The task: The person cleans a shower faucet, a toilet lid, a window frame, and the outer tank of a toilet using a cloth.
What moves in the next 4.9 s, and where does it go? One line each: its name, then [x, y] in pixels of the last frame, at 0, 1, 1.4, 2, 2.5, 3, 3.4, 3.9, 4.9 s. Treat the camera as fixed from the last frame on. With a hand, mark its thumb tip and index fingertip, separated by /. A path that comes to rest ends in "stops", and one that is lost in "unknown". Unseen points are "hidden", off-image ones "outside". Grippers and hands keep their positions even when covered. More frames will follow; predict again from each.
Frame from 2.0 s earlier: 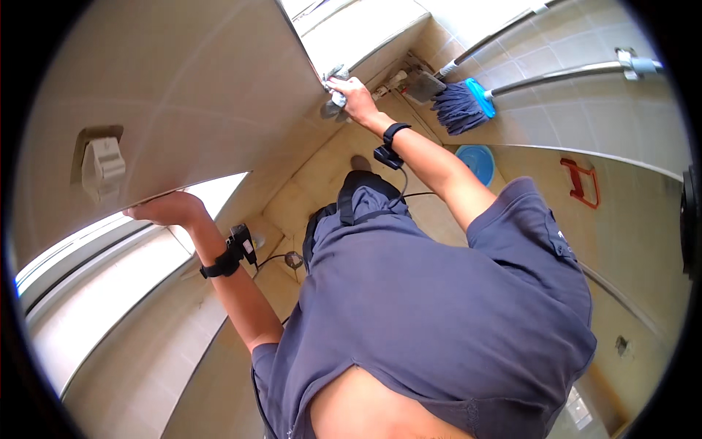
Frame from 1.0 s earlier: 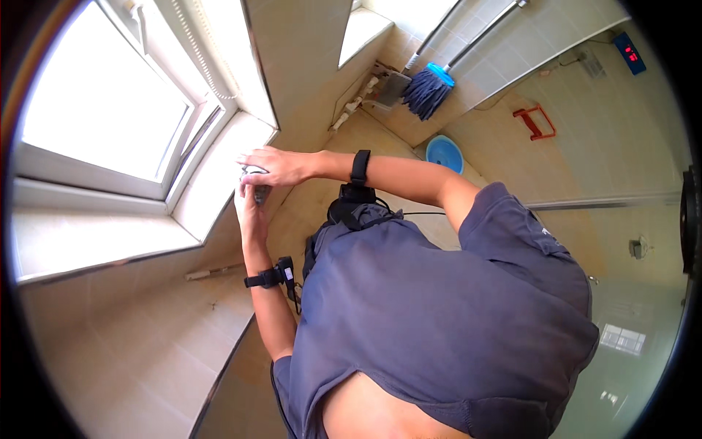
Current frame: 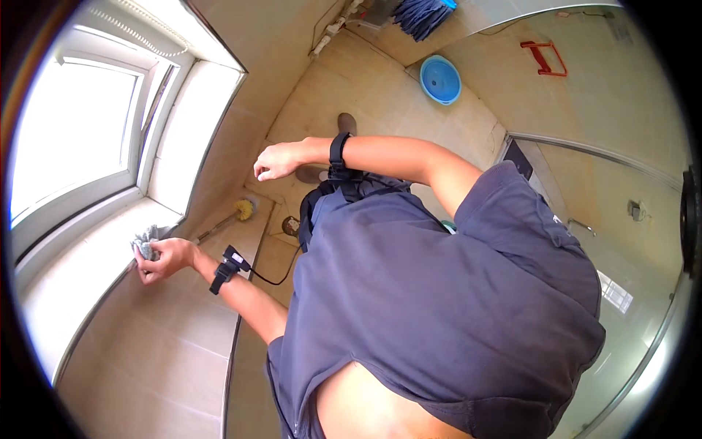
gray cleaning cloth: [148, 243] [54, 330] [81, 296] [180, 154] [196, 72] [168, 150] [196, 120] [194, 78] [161, 152]
right hand: [259, 178]/[258, 175] [200, 188]/[196, 187] [236, 145]/[233, 145] [312, 110]/[311, 109] [338, 98]/[337, 98] [275, 115]/[267, 106] [205, 124]/[195, 109] [197, 72]/[199, 60] [165, 140]/[157, 137]

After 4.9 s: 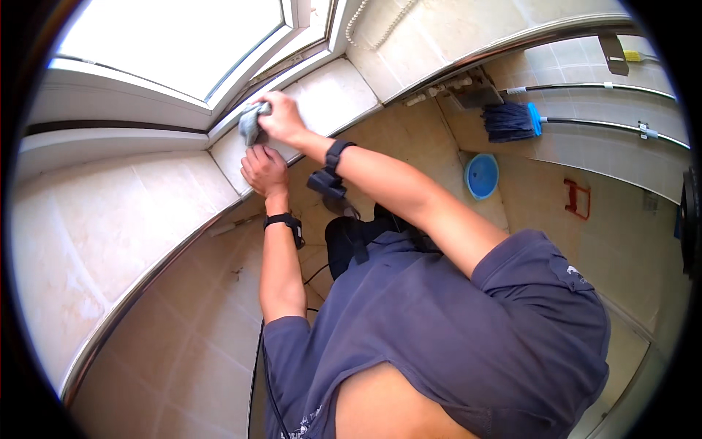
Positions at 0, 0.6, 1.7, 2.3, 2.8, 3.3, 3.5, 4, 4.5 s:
gray cleaning cloth: [253, 123] [243, 115] [245, 136] [223, 141] [233, 143] [225, 113] [241, 95] [236, 103] [245, 88]
right hand: [266, 113]/[258, 104] [252, 117]/[239, 115] [258, 129]/[240, 128] [237, 145]/[225, 144] [242, 134]/[231, 136] [232, 99]/[219, 101] [254, 77]/[241, 75] [249, 78]/[238, 80] [256, 83]/[247, 83]

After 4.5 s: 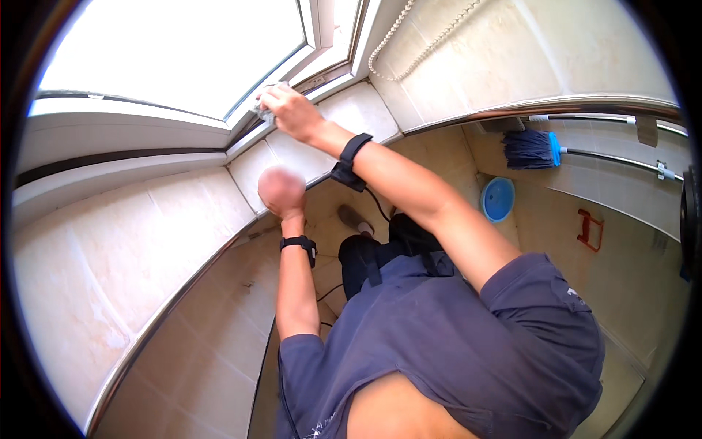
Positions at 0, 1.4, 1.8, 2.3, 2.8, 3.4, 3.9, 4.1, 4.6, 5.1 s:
gray cleaning cloth: [267, 106] [263, 88] [279, 184] hidden [176, 218] [197, 197] [275, 206] [300, 188] [289, 195] [369, 154]
left hand: [286, 174]/[284, 173] [287, 169]/[285, 171] [293, 167]/[286, 159] [217, 296]/[198, 295] [169, 270]/[136, 315] [178, 309]/[135, 347] [176, 309]/[129, 346] [174, 307]/[128, 344] [163, 291]/[121, 328] [233, 234]/[195, 248]
right hand: [278, 102]/[269, 102] [266, 114]/[257, 110] [289, 176]/[278, 170] unknown

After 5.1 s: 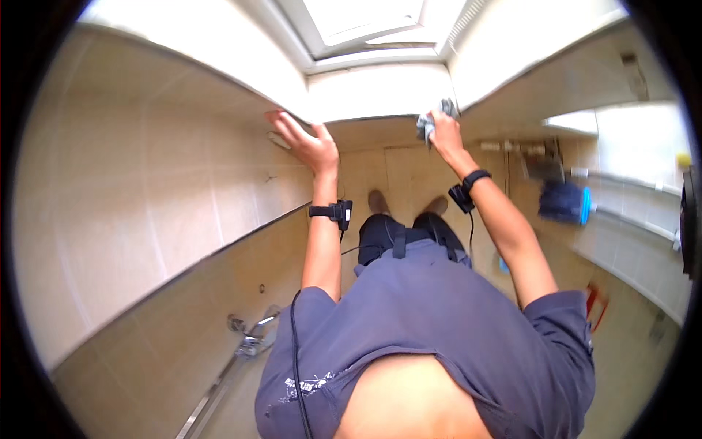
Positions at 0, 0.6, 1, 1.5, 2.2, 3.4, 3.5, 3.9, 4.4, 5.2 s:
gray cleaning cloth: [432, 122] [347, 104] [266, 97] [493, 174] [581, 280] [585, 284] [589, 276] [616, 301] [604, 275] [579, 176]
left hand: [312, 119]/[278, 112] [253, 117]/[235, 95] [254, 128]/[243, 112] [494, 185]/[499, 169] [596, 280]/[596, 276] unknown

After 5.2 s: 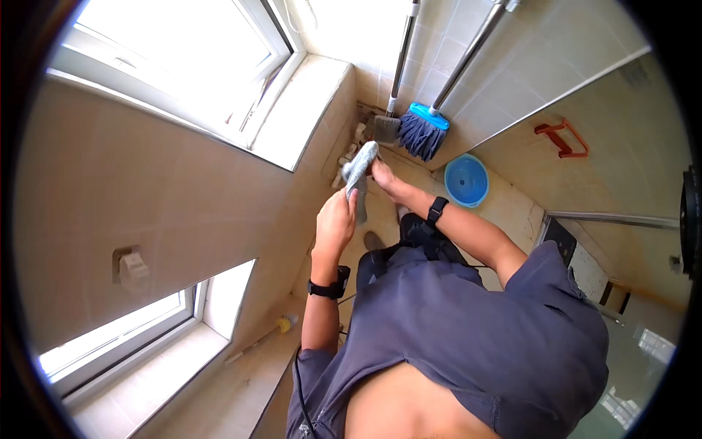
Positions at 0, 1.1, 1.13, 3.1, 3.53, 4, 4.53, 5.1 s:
gray cleaning cloth: [359, 172] [300, 130] [300, 126] hidden [204, 117] [150, 89] [175, 103] [177, 106]
left hand: [355, 192]/[351, 196] [211, 156]/[162, 177] [211, 154]/[163, 174] [187, 192]/[180, 174] stops
right hand: [368, 151]/[354, 159] [299, 155]/[291, 141] [297, 150]/[287, 137] unknown

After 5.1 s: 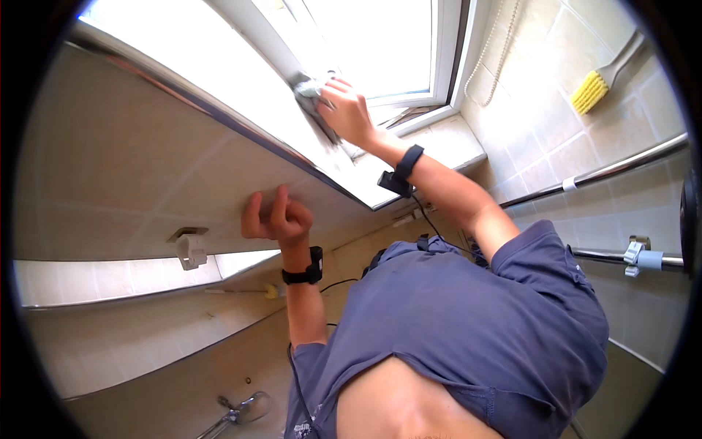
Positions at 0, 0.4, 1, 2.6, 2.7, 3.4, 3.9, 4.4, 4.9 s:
gray cleaning cloth: [313, 98] [324, 119] [335, 140] [356, 171] [360, 167] [351, 160] stops
left hand: [277, 201]/[278, 189] [278, 203]/[276, 194] [272, 213]/[260, 205] [284, 204]/[284, 194] [284, 204]/[284, 194] [280, 205]/[280, 196] [278, 205]/[277, 196] [279, 199]/[277, 190] [279, 199]/[278, 189]

